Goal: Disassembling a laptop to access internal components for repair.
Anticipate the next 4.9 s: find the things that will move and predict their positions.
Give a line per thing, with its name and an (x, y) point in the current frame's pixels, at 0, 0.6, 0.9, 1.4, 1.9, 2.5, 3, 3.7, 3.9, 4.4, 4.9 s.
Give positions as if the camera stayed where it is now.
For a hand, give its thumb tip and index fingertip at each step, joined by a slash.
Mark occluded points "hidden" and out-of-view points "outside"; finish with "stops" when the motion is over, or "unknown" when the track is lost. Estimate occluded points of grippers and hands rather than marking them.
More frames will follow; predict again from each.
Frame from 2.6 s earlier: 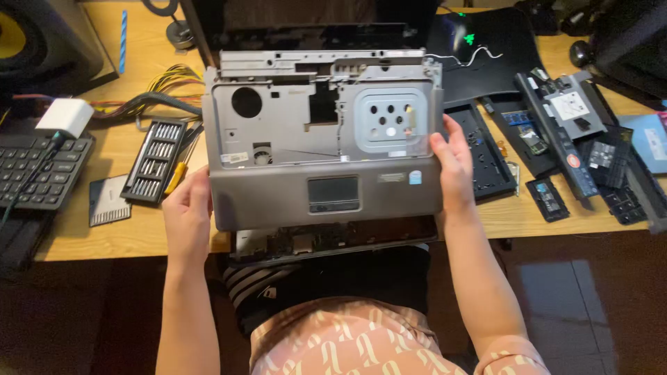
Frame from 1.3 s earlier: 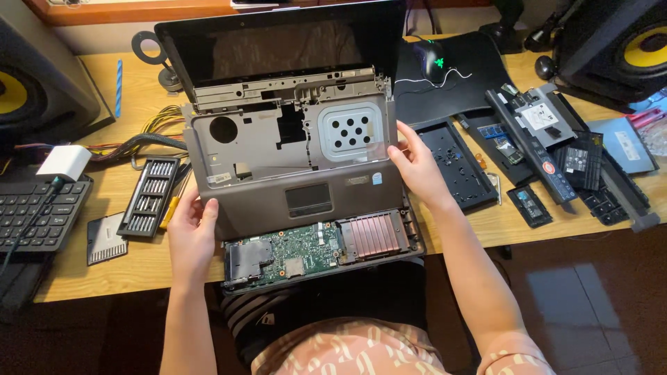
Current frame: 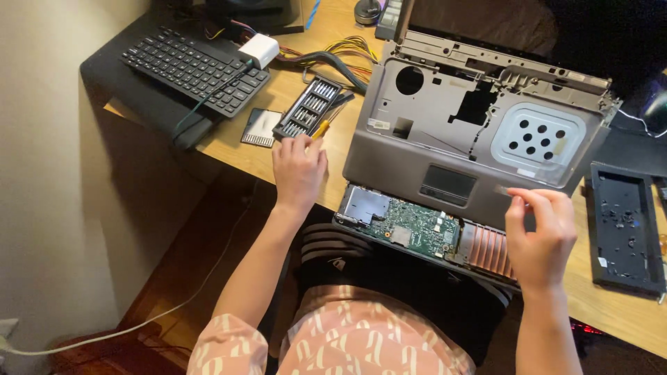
yellow-handled screwdriver: (322, 128) (303, 152) (433, 231) (499, 255) (501, 271) (502, 268) (505, 271) (494, 271) (496, 271) stops
left hand: (325, 152)/(323, 142) (301, 167)/(294, 157) (421, 251)/(422, 231) (440, 252)/(447, 236) (445, 255)/(452, 245) (446, 251)/(451, 242) (447, 251)/(453, 242) (446, 252)/(452, 241) (449, 256)/(453, 240) (430, 271)/(454, 239) (417, 269)/(448, 235)
right hand: (516, 198)/(514, 196) (495, 203)/(494, 195) (437, 237)/(435, 214) (487, 265)/(488, 249) (486, 271)/(486, 259) (483, 272)/(479, 262) (487, 275)/(481, 266) (477, 271)/(474, 257) (478, 269)/(476, 258) (479, 271)/(477, 262) (478, 276)/(476, 264)

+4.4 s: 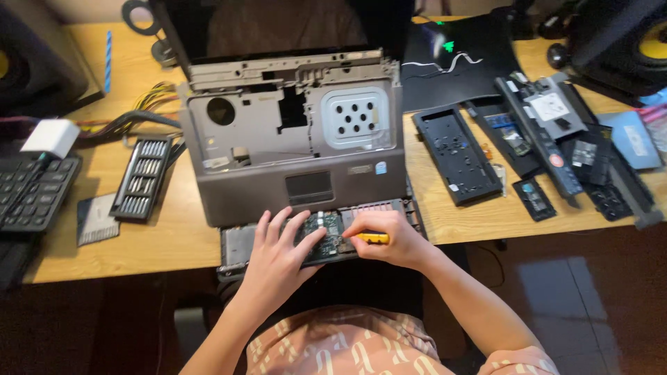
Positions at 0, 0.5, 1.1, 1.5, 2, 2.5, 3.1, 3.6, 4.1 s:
yellow-handled screwdriver: (367, 237) (370, 237) (372, 239) (372, 234) (371, 233) (370, 233) (370, 233) (370, 235) (343, 265)
left hand: (320, 265)/(322, 228) (308, 271)/(316, 228) (309, 269)/(313, 228) (308, 268)/(315, 228) (308, 269)/(315, 230) (308, 270)/(315, 230) (305, 271)/(317, 229) (309, 269)/(318, 229) (333, 267)/(334, 256)
right hand: (356, 243)/(350, 236) (358, 247)/(351, 238) (359, 245)/(352, 237) (361, 240)/(353, 234) (360, 241)/(354, 233) (360, 239)/(353, 233) (358, 240)/(352, 232) (359, 243)/(352, 235) (336, 267)/(347, 255)

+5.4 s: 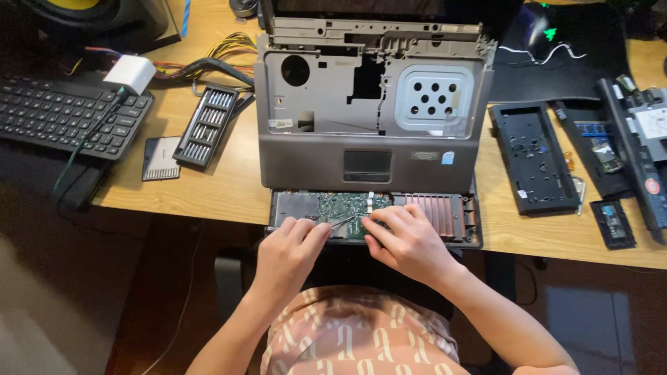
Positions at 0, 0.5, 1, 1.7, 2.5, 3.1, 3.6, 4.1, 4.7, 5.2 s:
yellow-handled screwdriver: (333, 226) (343, 224) (348, 227) (354, 227) (350, 242) (382, 237) (412, 218) stops
left hand: (326, 236)/(325, 227) (340, 239)/(339, 230) (345, 240)/(345, 228) (349, 243)/(347, 233) (359, 241)/(357, 232) (383, 245)/(382, 217) (331, 211)/(326, 190) (317, 191)/(276, 138) stops
right hand: (369, 240)/(364, 222) (374, 230)/(371, 214) (374, 230)/(369, 214) (378, 224)/(378, 212) (378, 237)/(376, 226) (402, 233)/(396, 224) (423, 224)/(425, 210) (421, 222)/(418, 208) (429, 223)/(427, 211) (427, 221)/(424, 210)

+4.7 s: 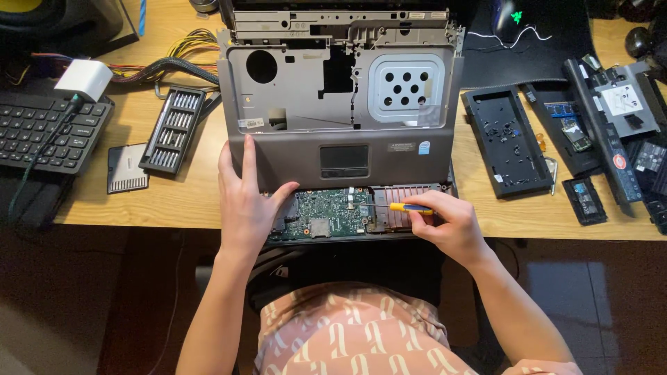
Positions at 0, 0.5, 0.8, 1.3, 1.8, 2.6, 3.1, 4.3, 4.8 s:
gray laptop palmrest cover with touchpad: (341, 110) (341, 110) (340, 109) (340, 109) (340, 109) (339, 110) (342, 114) (394, 170) (457, 183)
yellow-handled screwdriver: (398, 207) (395, 205) (396, 209) (402, 200) (401, 201) (395, 194) (474, 131) (545, 196) (592, 225)
left hand: (295, 186)/(246, 136) (294, 186)/(248, 137) (294, 186)/(247, 137) (295, 186)/(248, 136) (294, 187)/(248, 137) (295, 188)/(248, 139) (257, 163)/(228, 129) (272, 234)/(283, 204) (335, 215)/(337, 184)
right hand: (411, 212)/(409, 201) (409, 210)/(406, 200) (409, 216)/(406, 204) (415, 206)/(413, 192) (412, 207)/(407, 193) (405, 202)/(402, 189) (456, 131)/(458, 126) (527, 178)/(497, 180) (566, 208)/(546, 213)

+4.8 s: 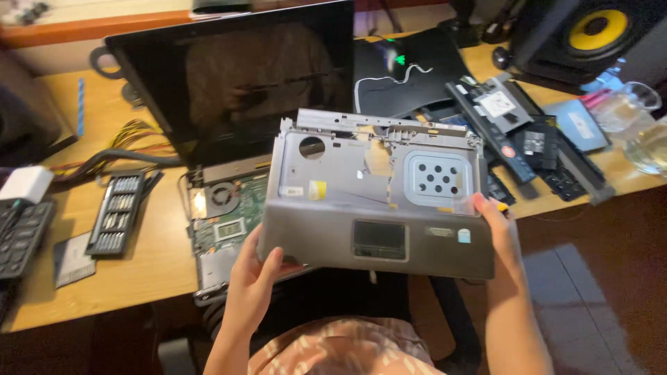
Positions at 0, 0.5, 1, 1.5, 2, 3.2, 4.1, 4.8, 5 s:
gray laptop palmrest cover with touchpad: (379, 198) (411, 189) (465, 166) (531, 142) (533, 136) (526, 137) stops
yellow-handled screwdriver: (502, 207) (531, 222) (569, 238) (603, 220) (591, 209) (584, 217) (468, 209) (337, 212) (329, 219)
left hand: (278, 250)/(277, 223) (327, 258)/(321, 225) (330, 260)/(328, 227) (334, 264)/(331, 229) (330, 264)/(329, 230) (331, 265)/(329, 230) (297, 266)/(294, 234) (273, 249)/(263, 211) (274, 249)/(263, 211)
right hand: (480, 198)/(467, 206) (510, 208)/(495, 211) (554, 217)/(538, 212) (592, 195)/(584, 197) (592, 187)/(575, 192) (584, 196)/(588, 198) (500, 189)/(470, 192) (323, 222)/(321, 219) (315, 229)/(313, 227)

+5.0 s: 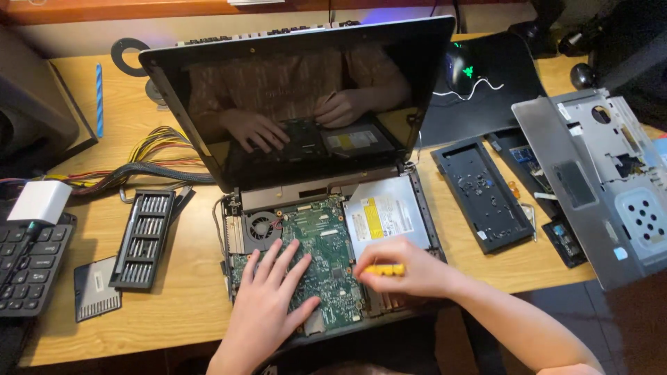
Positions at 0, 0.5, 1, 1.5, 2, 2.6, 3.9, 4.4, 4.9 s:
yellow-handled screwdriver: (381, 270) (381, 274) (371, 291) (350, 326) (361, 314) (402, 271) (407, 276) (439, 269) (441, 239)
black screwdriver bit set case: (143, 240) (143, 240) (143, 240) (143, 240) (143, 240) (124, 245) (186, 270) (180, 282) (180, 282)
left hand: (316, 300)/(305, 255) (316, 302)/(304, 256) (334, 337)/(320, 288) (323, 335)/(322, 303) (320, 337)/(322, 303) (178, 283)/(161, 264) (175, 251)/(155, 239) (261, 284)/(250, 256) (325, 332)/(348, 296)
right hand: (366, 281)/(362, 277) (360, 281)/(358, 282) (352, 299)/(349, 287) (337, 322)/(329, 305) (344, 314)/(347, 302) (396, 265)/(392, 269) (400, 269)/(395, 270) (422, 259)/(421, 249) (446, 249)/(443, 232)

